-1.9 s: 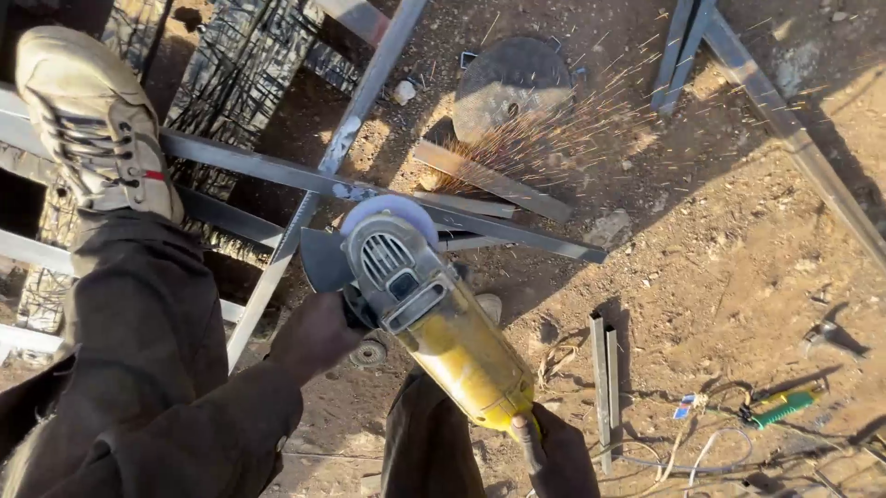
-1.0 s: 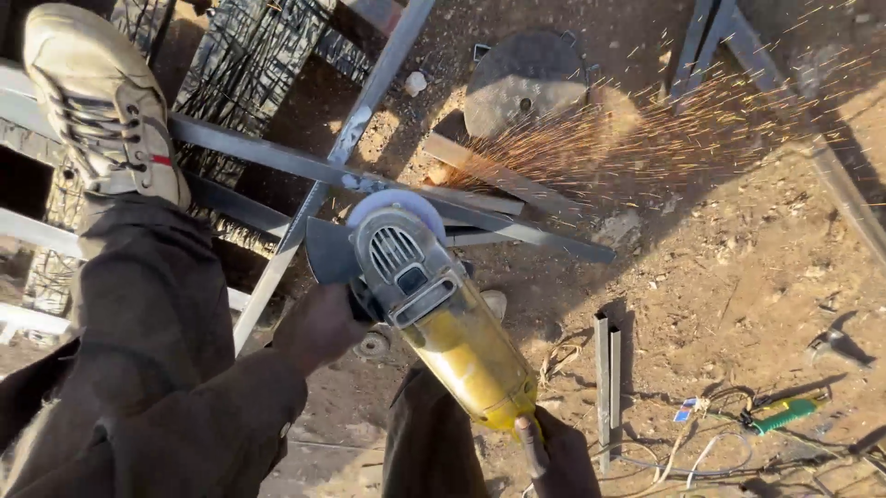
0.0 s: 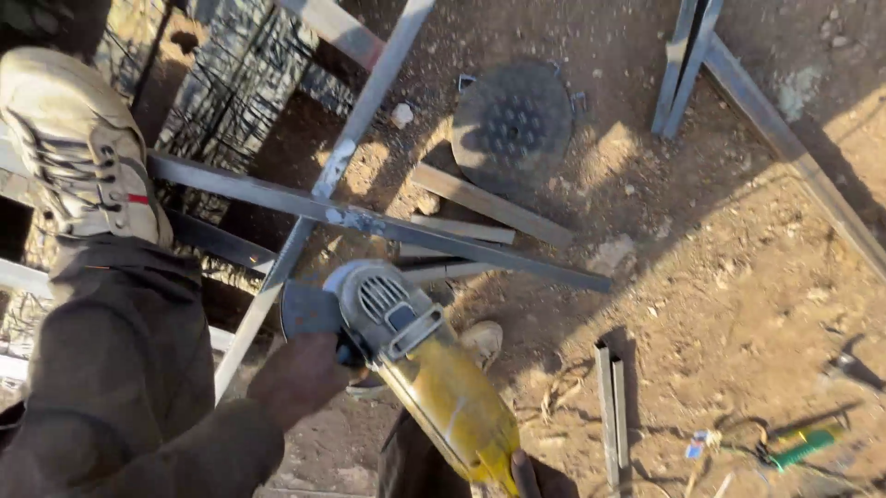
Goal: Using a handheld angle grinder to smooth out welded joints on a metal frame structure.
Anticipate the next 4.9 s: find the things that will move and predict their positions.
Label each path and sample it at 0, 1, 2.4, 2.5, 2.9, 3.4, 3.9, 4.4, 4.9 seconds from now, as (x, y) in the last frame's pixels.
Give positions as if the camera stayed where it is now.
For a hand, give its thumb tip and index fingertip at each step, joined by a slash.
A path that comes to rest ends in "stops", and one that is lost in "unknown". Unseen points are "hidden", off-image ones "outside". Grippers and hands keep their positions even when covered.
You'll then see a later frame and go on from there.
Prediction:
yellow angle grinder: (422, 362) (430, 317) (419, 307) (409, 299) (494, 340) (442, 319) (468, 328) (432, 275) (518, 303)
left hand: (363, 355)/(354, 354) (363, 322)/(340, 352) (368, 315)/(353, 339) (359, 308)/(343, 343) (441, 326)/(410, 352) (389, 303)/(365, 351) (413, 309)/(388, 341) (329, 290)/(327, 309) (422, 254)/(416, 273)
right hand: (504, 461)/(504, 451) (541, 390)/(530, 401) (544, 364)/(548, 360) (540, 363)/(549, 359) (578, 395)/(571, 390) (543, 389)/(531, 385) (564, 406)/(548, 408) (564, 347)/(587, 398) (623, 436)/(640, 374)

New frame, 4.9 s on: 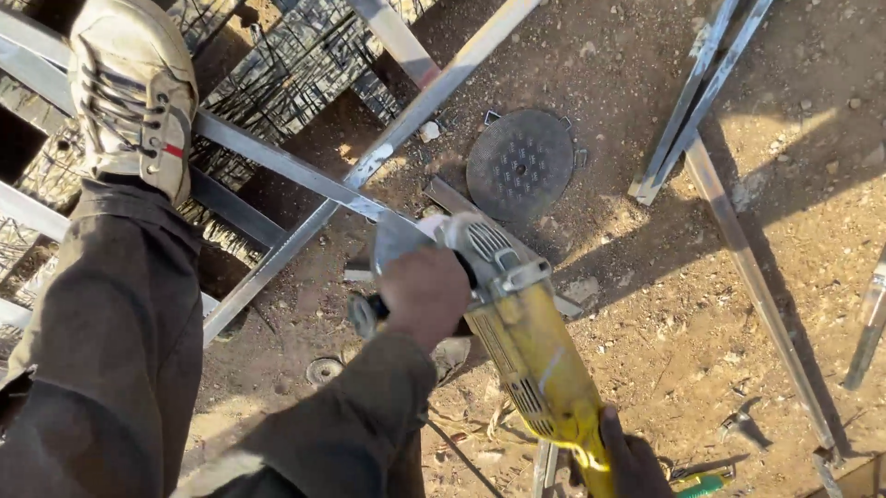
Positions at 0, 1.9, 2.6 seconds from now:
yellow angle grinder: (515, 332) (406, 317) (411, 348)
left hand: (446, 275)/(435, 290) (360, 308)/(338, 334) (379, 372)/(369, 371)
right hand: (579, 464)/(605, 410) (486, 414)/(474, 430) (507, 365)/(512, 350)

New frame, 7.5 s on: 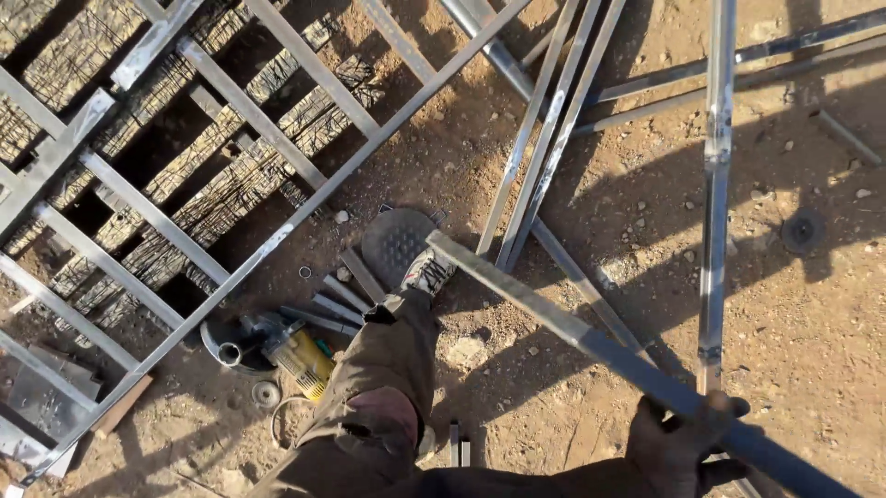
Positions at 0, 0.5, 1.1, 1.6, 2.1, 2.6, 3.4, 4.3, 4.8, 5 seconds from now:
yellow angle grinder: (293, 354) (293, 354) (293, 354) (293, 354) (293, 354) (298, 338) (321, 373) (318, 355) (345, 350) (334, 361)
dark welded square steel tube: hidden hidden (297, 283) (300, 166) (292, 221) (304, 235) stops
left hand: (727, 403)/(697, 395) outside (278, 308)/(253, 297) (236, 347)/(239, 348) (228, 360)/(229, 363) (254, 348)/(244, 343) (282, 359)/(275, 351) (284, 334)/(275, 333) (305, 341)/(294, 341) (300, 345)/(290, 346)

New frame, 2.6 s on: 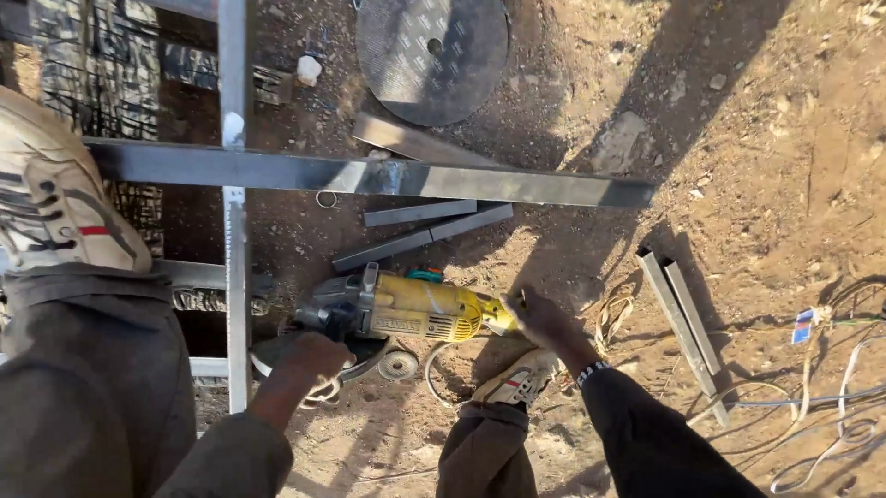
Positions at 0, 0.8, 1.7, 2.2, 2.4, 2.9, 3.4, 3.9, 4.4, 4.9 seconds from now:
yellow angle grinder: (399, 307) (489, 338) (467, 318) (498, 279) (497, 308) (486, 282) (497, 296) (458, 309) (456, 309) (443, 324)
left hand: (355, 361)/(335, 360) (413, 361)/(391, 354) (388, 323)/(369, 331) (421, 308)/(404, 318) (423, 320)/(408, 331) (407, 307)/(398, 316) (403, 306)/(386, 321) (366, 319)/(353, 331) (363, 313)/(355, 323) (424, 395)/(373, 405)
right hand: (498, 306)/(512, 308) (590, 425)/(580, 448) (566, 415)/(559, 441) (635, 397)/(631, 417) (638, 415)/(629, 424) (629, 396)/(635, 433) (631, 401)/(628, 434) (567, 405)/(572, 442) (546, 414)/(543, 443) (573, 192)/(543, 222)

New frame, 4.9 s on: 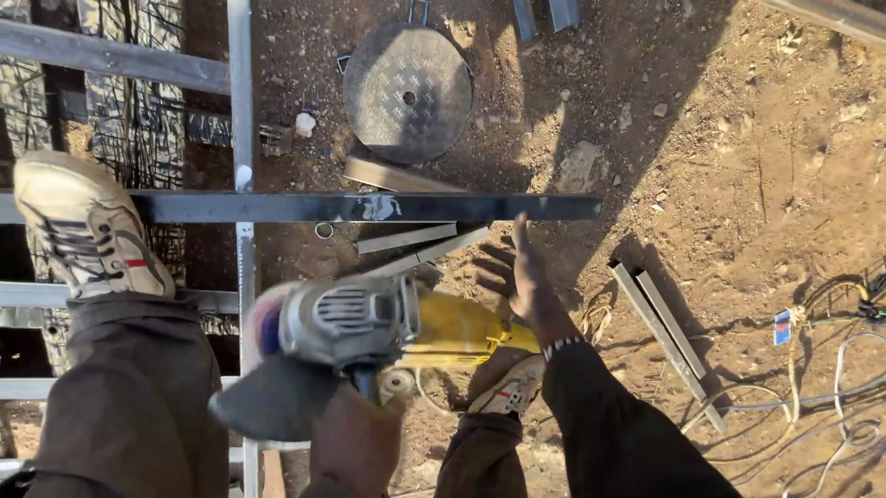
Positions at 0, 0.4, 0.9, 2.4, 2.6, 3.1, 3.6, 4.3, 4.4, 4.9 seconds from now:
yellow angle grinder: (413, 329) (405, 390) (431, 390) (471, 423) (438, 397) (403, 373) (439, 387) (435, 342) (440, 362) (446, 364)
dark welded square steel tube: (298, 208) (301, 215) (293, 240) (293, 240) (291, 261) (278, 244) stops
left hand: (402, 391)/(362, 402) (388, 465)/(343, 466) (378, 470)/(342, 442) (414, 497)/(383, 457) (378, 471)/(356, 450) (359, 446)/(342, 429) (352, 440)/(347, 424) (381, 356)/(358, 381) (384, 355)/(365, 377) (389, 343)/(365, 381)
right hand: (520, 218)/(504, 243) (515, 206)/(500, 208) (509, 366)/(487, 394) (553, 399)/(538, 449) (501, 258)/(481, 279) (480, 246)/(463, 248) (543, 462)/(528, 483) (538, 424)/(533, 417) (545, 429)/(542, 422) (548, 432)/(548, 435)

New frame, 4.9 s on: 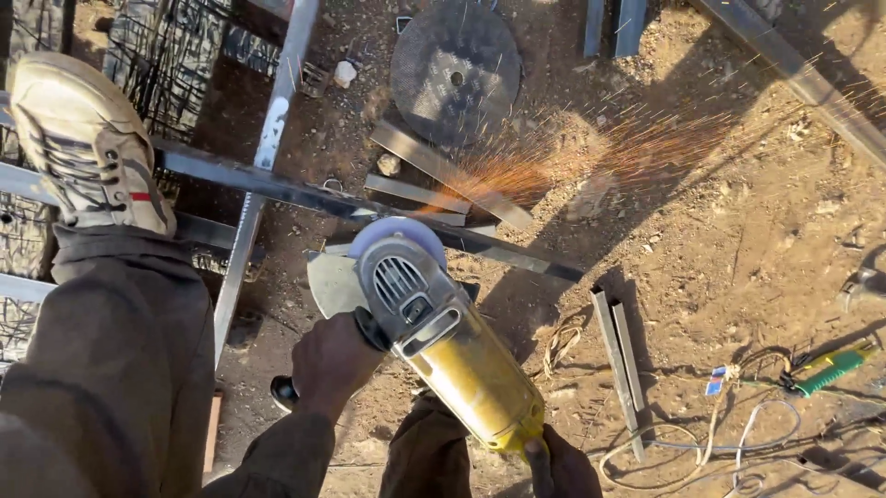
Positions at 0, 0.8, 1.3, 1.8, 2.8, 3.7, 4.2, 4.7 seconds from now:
yellow angle grinder: (446, 346) (459, 346) (454, 342) (459, 339) (463, 335) (462, 304) (527, 326) (470, 320)
left hand: (401, 313)/(363, 347) (415, 316)/(380, 343) (406, 311)/(371, 347) (411, 328)/(395, 342) (423, 317)/(396, 342) (407, 304)/(385, 320) (463, 304)/(447, 317) (422, 326)/(414, 319)
right hand: (532, 431)/(523, 433) (544, 436)/(534, 443) (541, 430)/(534, 436) (553, 425)/(549, 424) (566, 417)/(561, 397) (564, 390)/(557, 386) unknown

